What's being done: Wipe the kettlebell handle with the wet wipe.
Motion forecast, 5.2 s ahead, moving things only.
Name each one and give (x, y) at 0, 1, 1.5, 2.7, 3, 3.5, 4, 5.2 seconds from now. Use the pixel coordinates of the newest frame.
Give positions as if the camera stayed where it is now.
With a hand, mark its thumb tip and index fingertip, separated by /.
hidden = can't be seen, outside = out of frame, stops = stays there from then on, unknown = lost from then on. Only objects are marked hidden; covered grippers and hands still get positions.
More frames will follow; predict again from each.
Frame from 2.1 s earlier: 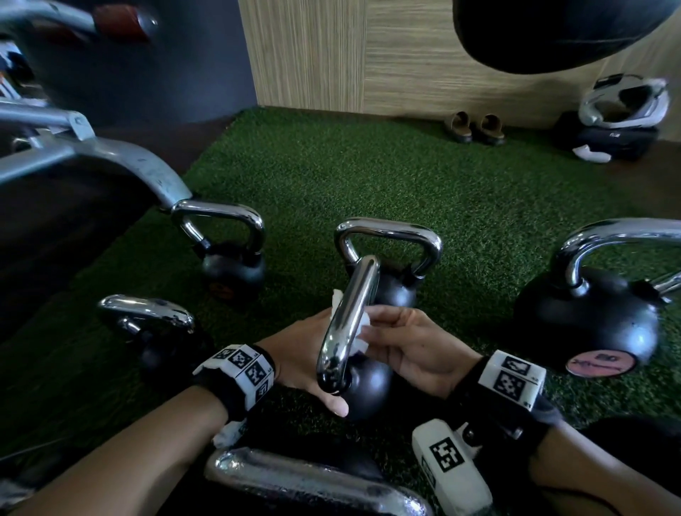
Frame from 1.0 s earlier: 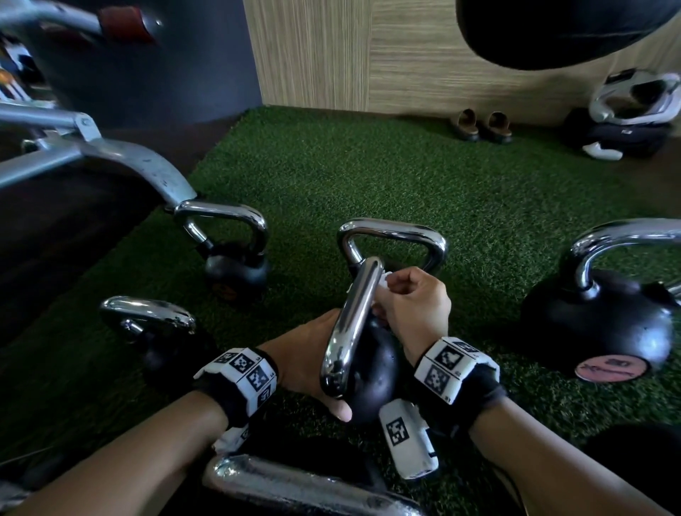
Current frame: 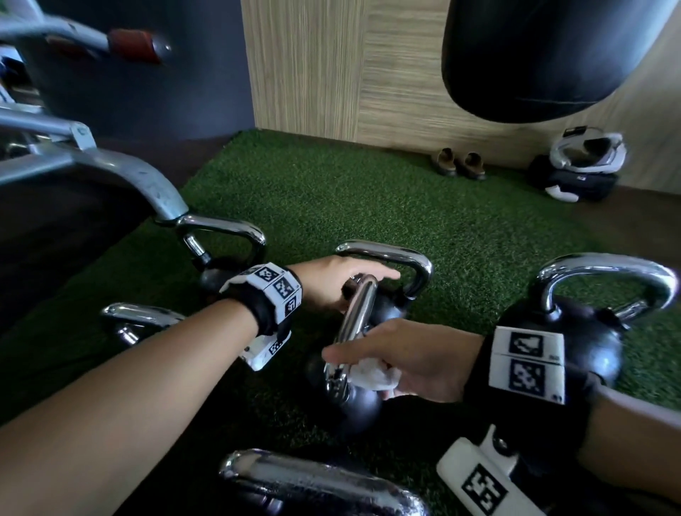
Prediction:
white wet wipe: (373, 375) (424, 333) (451, 361) (304, 492) (319, 496) (422, 515) outside (301, 480)
black kettlebell with chrome handle: (351, 364) (360, 371) (348, 377) (304, 424) stops
black kettlebell with chrome handle: (322, 489) (322, 489) (322, 489) outside outside outside outside outside
left hand: (346, 305)/(396, 275) (316, 324)/(312, 305) (303, 333)/(303, 282) outside/(306, 483) outside/(318, 463) outside/(309, 441) outside/(311, 452) (276, 473)/(330, 438)
right hand: (327, 362)/(369, 373) (400, 344)/(415, 346) (423, 368)/(411, 332) (324, 501)/(299, 476) (345, 501)/(327, 509) outside outside (300, 473)/(322, 457)

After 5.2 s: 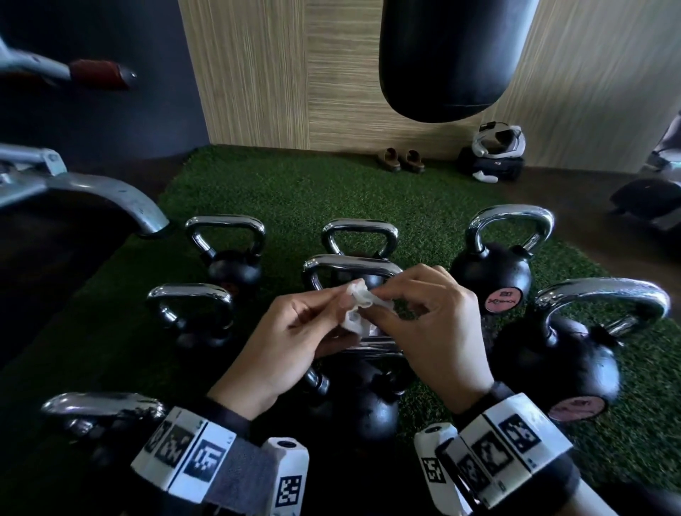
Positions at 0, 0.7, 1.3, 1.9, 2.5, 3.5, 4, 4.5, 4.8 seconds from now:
white wet wipe: (360, 306) (370, 339) (291, 355) (298, 393) (343, 343) (346, 339) (343, 311) (353, 337) (362, 346)
left hand: (349, 300)/(370, 286) (360, 341)/(365, 328) (282, 361)/(302, 360) (307, 382)/(308, 369) (344, 348)/(343, 345) (348, 343)/(350, 334) (344, 307)/(348, 303) (347, 339)/(347, 336) (357, 351)/(351, 346)
right hand: (358, 305)/(368, 295) (374, 405)/(381, 374) (376, 398)/(380, 380) (379, 410)/(385, 382) (397, 401)/(380, 388) (371, 393)/(369, 361) stops

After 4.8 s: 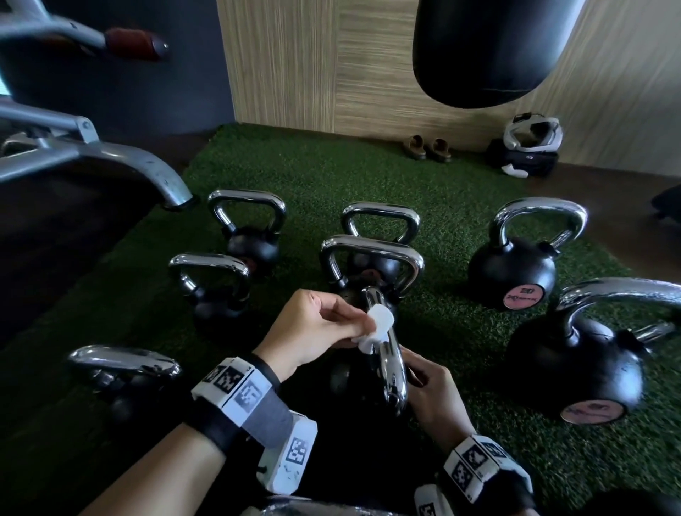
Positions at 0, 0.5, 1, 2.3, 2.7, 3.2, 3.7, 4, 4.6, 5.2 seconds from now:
white wet wipe: (376, 327) (387, 406) (370, 416) (409, 322) (393, 317) (393, 296) (393, 294) (388, 327) (377, 369) (380, 374)
left hand: (370, 331)/(365, 326) (383, 399)/(376, 390) (367, 406)/(369, 403) (404, 442)/(353, 326) (392, 418)/(364, 325) (378, 419)/(363, 325) (380, 418)/(374, 334) (382, 407)/(387, 322) (379, 395)/(381, 332) (381, 416)/(390, 340)
right hand: (380, 374)/(382, 346) (380, 377)/(382, 349) (382, 375)/(381, 350) (409, 331)/(416, 307) (386, 327)/(391, 314) (388, 309)/(388, 297) (409, 305)/(390, 286) (399, 334)/(379, 316) (378, 373)/(380, 361) (382, 376)/(371, 361)

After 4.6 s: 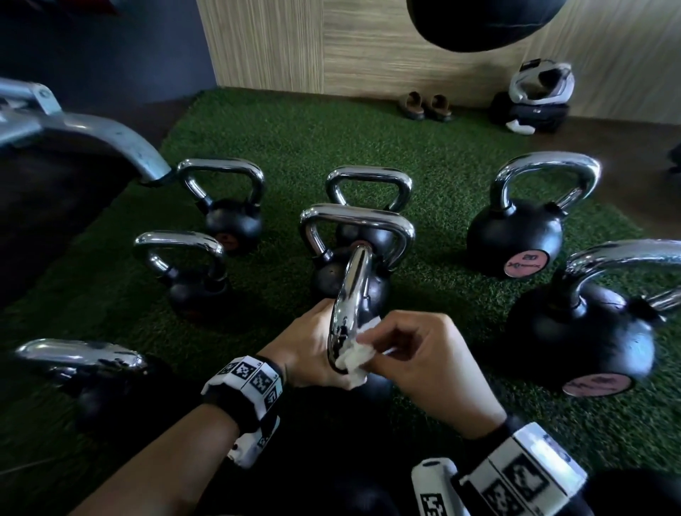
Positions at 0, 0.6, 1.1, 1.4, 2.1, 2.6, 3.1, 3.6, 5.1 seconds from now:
white wet wipe: (358, 353) (364, 356) (323, 345) (366, 355) (368, 326) (377, 282) (374, 329) (371, 389) (434, 311)
black kettlebell with chrome handle: (354, 335) (357, 350) (352, 349) (355, 349) (356, 349) (359, 347) (360, 346) (349, 342) (346, 352)
left hand: (364, 378)/(367, 309) (365, 402)/(375, 319) (362, 402)/(373, 338) (364, 401)/(373, 337) (362, 403)/(371, 319) (365, 400)/(357, 313) (364, 400)/(356, 315) (326, 371)/(357, 302) (245, 366)/(265, 327)
right hand: (358, 357)/(360, 344) (366, 359)/(353, 343) (352, 366)/(340, 370) (357, 368)/(350, 345) (360, 338)/(372, 333) (370, 291)/(379, 292) (371, 289)/(378, 296) (365, 368)/(343, 376) (441, 332)/(436, 341)

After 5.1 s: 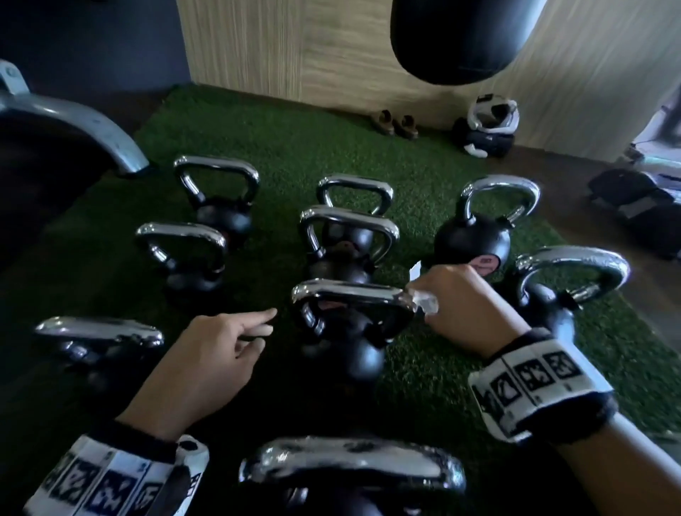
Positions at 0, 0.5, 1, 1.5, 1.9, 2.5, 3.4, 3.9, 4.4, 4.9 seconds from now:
white wet wipe: (422, 295) (420, 391) (403, 455) (436, 431) (465, 467) (434, 514) outside (406, 503) (286, 459) (236, 487)
black kettlebell with chrome handle: (351, 479) (272, 514) outside outside outside outside outside outside outside outside
left hand: (264, 341)/(282, 308) outside/(321, 448) outside/(305, 509) outside/(311, 480) outside/(311, 464) outside/(305, 459) outside outside/(401, 448) (276, 457)/(287, 423) (228, 483)/(250, 455)
right hand: (427, 311)/(425, 317) (406, 407)/(399, 385) (390, 479)/(382, 444) (448, 449)/(425, 424) (472, 480)/(461, 454) (442, 503)/(437, 477) outside (381, 499)/(389, 471) stops

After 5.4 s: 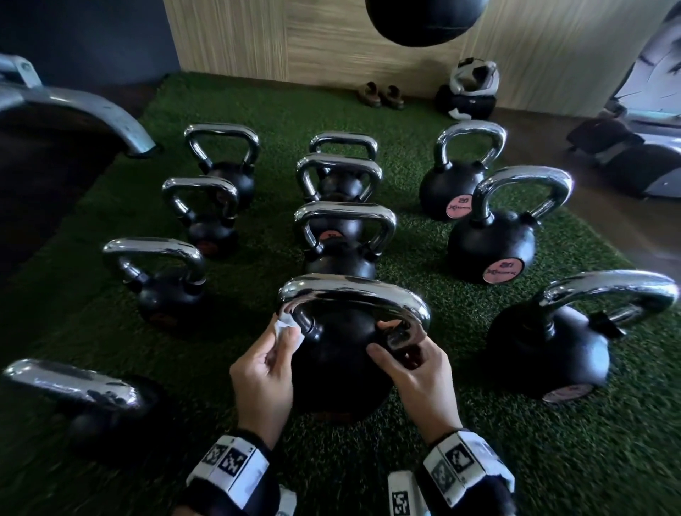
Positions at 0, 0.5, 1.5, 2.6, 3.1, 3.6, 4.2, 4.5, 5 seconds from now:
white wet wipe: (287, 331) (333, 289) (348, 260) (338, 366) (337, 305) (399, 297) (400, 314) (368, 288) (372, 280)
black kettlebell with chrome handle: (346, 344) (350, 340) (354, 337) (354, 337) (352, 343) (352, 343) (361, 335) (355, 321) (354, 310)
left hand: (293, 333)/(300, 323) (334, 287)/(331, 302) (334, 275)/(338, 241) (322, 366)/(329, 331) (328, 310)/(346, 300) (310, 330)/(327, 292) (374, 382)/(347, 308) (365, 366)/(369, 295) (363, 365)/(367, 290)
right hand: (373, 349)/(384, 339) (381, 365)/(374, 343) (356, 335)/(355, 319) (382, 310)/(379, 301) (347, 313)/(350, 271) (401, 297)/(416, 272) (402, 310)/(410, 294) (365, 287)/(371, 277) (371, 270)/(370, 261)

